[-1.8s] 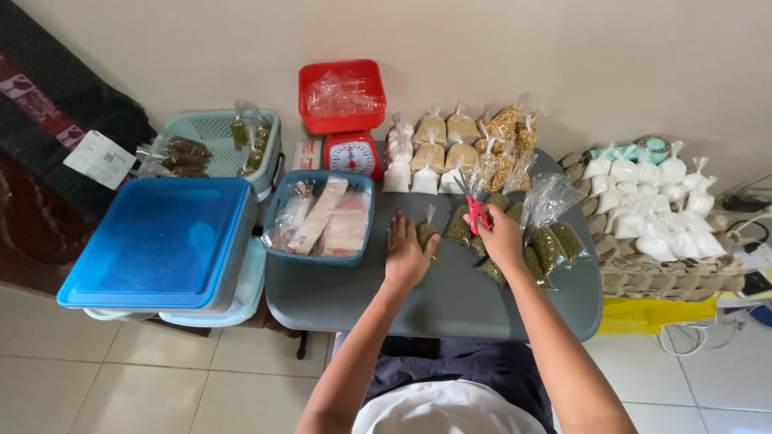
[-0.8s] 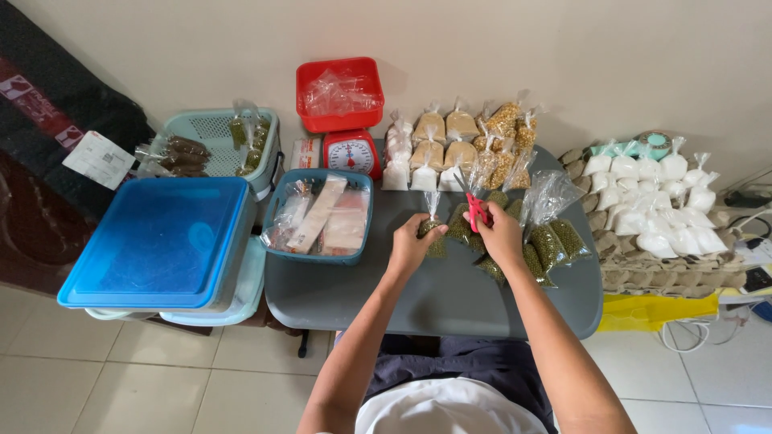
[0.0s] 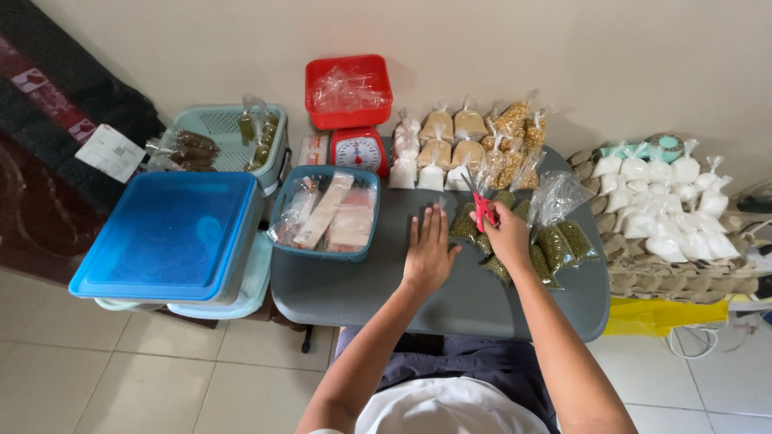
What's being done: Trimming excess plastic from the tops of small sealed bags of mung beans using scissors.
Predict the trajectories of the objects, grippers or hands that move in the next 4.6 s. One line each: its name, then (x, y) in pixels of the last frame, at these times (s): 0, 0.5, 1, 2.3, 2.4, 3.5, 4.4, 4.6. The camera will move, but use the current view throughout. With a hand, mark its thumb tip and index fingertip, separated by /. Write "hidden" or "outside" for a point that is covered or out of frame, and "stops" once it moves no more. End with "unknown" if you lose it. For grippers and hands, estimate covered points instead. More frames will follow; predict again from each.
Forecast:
small bag of mung beans: (435, 229) (436, 229) (441, 228) (214, 113) (223, 117) (242, 129) stops
left hand: (461, 247)/(444, 214) (457, 233)/(435, 209) (451, 248)/(430, 226) (222, 121)/(206, 101) (226, 126)/(213, 107) (246, 142)/(232, 135) (232, 135)/(221, 119) (216, 89)/(198, 69)

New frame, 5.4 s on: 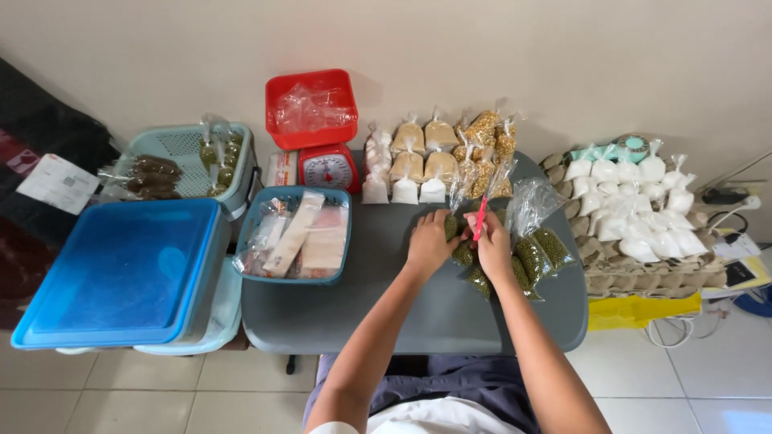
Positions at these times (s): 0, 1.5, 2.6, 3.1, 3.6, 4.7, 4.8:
red-handled scissors: (482, 212) (476, 216) (478, 214) (478, 215) (475, 215) (422, 222) (428, 220)
small bag of mung beans: (449, 227) (416, 254) (411, 252) (412, 255) (416, 264) (417, 274) (417, 276)
left hand: (458, 239)/(447, 215) (437, 276)/(422, 239) (436, 260)/(424, 233) (435, 261)/(424, 234) (422, 238)/(411, 237) (426, 246)/(420, 242) (427, 243)/(420, 240)
right hand: (470, 215)/(465, 216) (465, 216)/(462, 219) (466, 217)/(462, 221) (466, 218)/(463, 222) (463, 219)/(461, 223) (416, 237)/(417, 224) (415, 233)/(422, 224)

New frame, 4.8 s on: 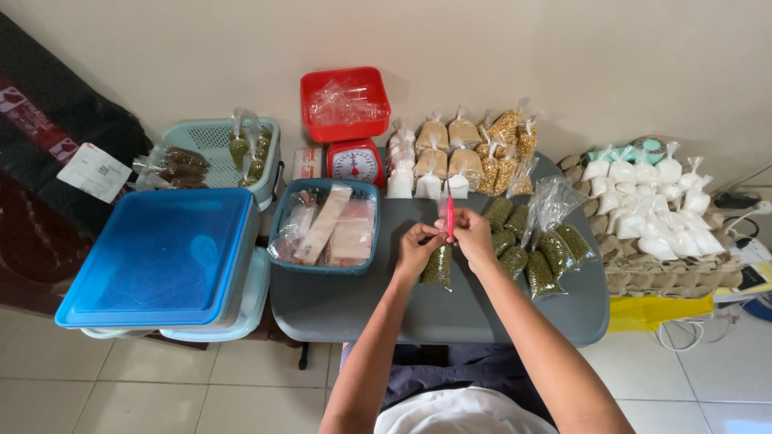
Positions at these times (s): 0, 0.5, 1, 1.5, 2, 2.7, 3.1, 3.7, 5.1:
red-handled scissors: (450, 211) (462, 187) (465, 185) (460, 176) (464, 164) (487, 226) (479, 227) (473, 224) (486, 208)
clear plastic offcut: hidden hidden hidden hidden hidden hidden hidden (446, 200) (370, 93)
left hand: (447, 234)/(441, 231) (450, 237)/(442, 234) (450, 235)/(442, 235) (449, 234)/(442, 233) (446, 233)/(436, 230) (431, 233)/(444, 212) (434, 230)/(449, 210) (433, 232)/(453, 211) (370, 124)/(368, 114)
right hand: (437, 224)/(443, 215) (444, 200)/(452, 196) (446, 191)/(453, 187) (443, 185)/(450, 179) (450, 179)/(455, 173) (494, 239)/(498, 235) (488, 240)/(488, 236) (483, 233)/(482, 232) (486, 218)/(482, 211)

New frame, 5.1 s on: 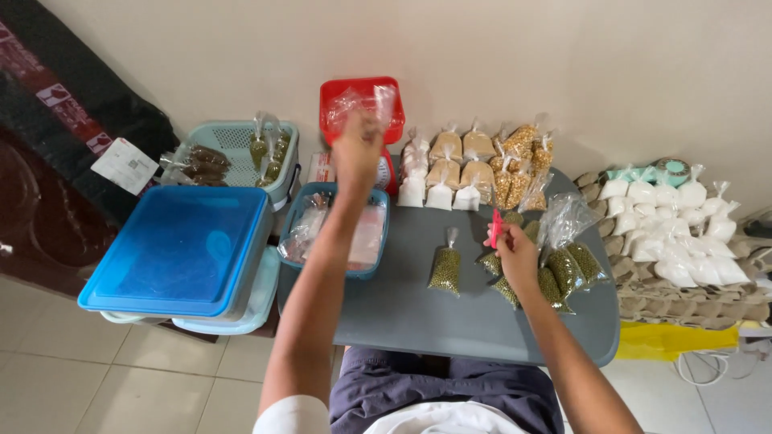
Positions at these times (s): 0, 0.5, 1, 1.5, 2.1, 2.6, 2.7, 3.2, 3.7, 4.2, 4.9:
small bag of mung beans: (446, 269) (446, 269) (446, 269) (447, 268) (443, 257) (439, 261) (439, 260) (450, 252) (327, 155) (223, 126) (253, 153)
left hand: (382, 134)/(380, 124) (342, 115)/(331, 117) (363, 116)/(363, 105) (476, 286)/(464, 253) (447, 266)/(448, 242) (463, 273)/(452, 242) (461, 273)/(451, 242) (458, 268)/(441, 238) (353, 170)/(332, 145) (237, 128)/(215, 116) (261, 162)/(249, 148)

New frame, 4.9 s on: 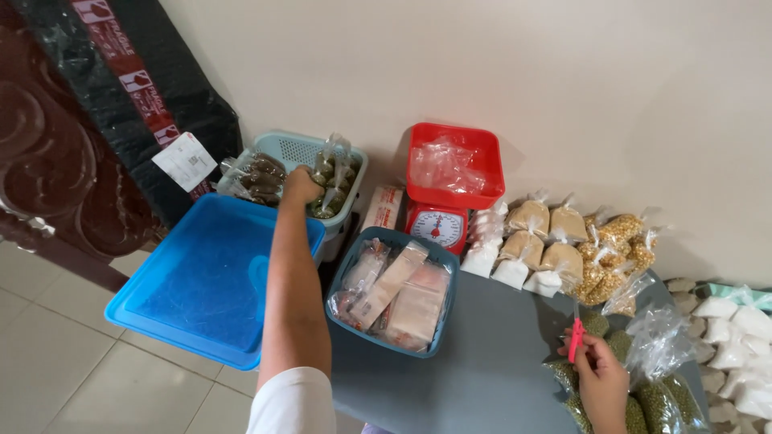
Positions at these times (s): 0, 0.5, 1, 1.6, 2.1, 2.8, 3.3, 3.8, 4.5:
red-handled scissors: (577, 330) (576, 329) (576, 331) (633, 345) (641, 355) (621, 344) (615, 340) (613, 343) (609, 342)
small bag of mung beans: (317, 182) (317, 183) (319, 189) (321, 198) stops
small bag of mung beans: (561, 371) (561, 371) (561, 371) (561, 371) (568, 366) (508, 356) (509, 351) (509, 352) (520, 360)
left hand: (322, 193)/(313, 174) (305, 193)/(301, 173) (303, 137)/(283, 116) (565, 352)/(562, 325) (577, 384)/(563, 352) (520, 371)/(501, 341) (539, 384)/(525, 336) (521, 381)/(530, 342) (535, 357)/(521, 332)
right hand: (576, 346)/(568, 336) (576, 343)/(567, 335) (571, 344)/(574, 329) (619, 345)/(612, 338) (629, 351)/(621, 346) (605, 346)/(601, 343) (601, 345)/(596, 340) stops

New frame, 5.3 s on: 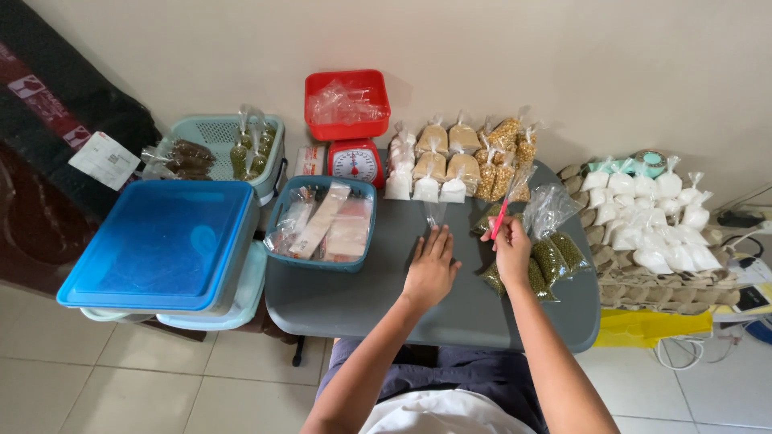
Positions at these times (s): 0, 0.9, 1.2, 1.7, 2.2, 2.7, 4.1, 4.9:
red-handled scissors: (502, 213) (493, 219) (484, 218) (457, 204) (463, 181) (478, 185) (467, 230) (470, 230)
small bag of mung beans: (433, 254) (438, 271) stops
left hand: (460, 263)/(450, 237) (445, 241)/(442, 237) (447, 240)/(438, 236) (453, 243)/(441, 237) (455, 244)/(442, 239) (448, 244)/(447, 237) (432, 246)/(442, 220) (431, 245)/(438, 218)
right hand: (492, 219)/(489, 219) (476, 224)/(483, 223) (466, 230)/(483, 220) (439, 215)/(451, 211) (458, 200)/(456, 187) (479, 200)/(485, 189) (474, 236)/(475, 238) (480, 237)/(481, 239)

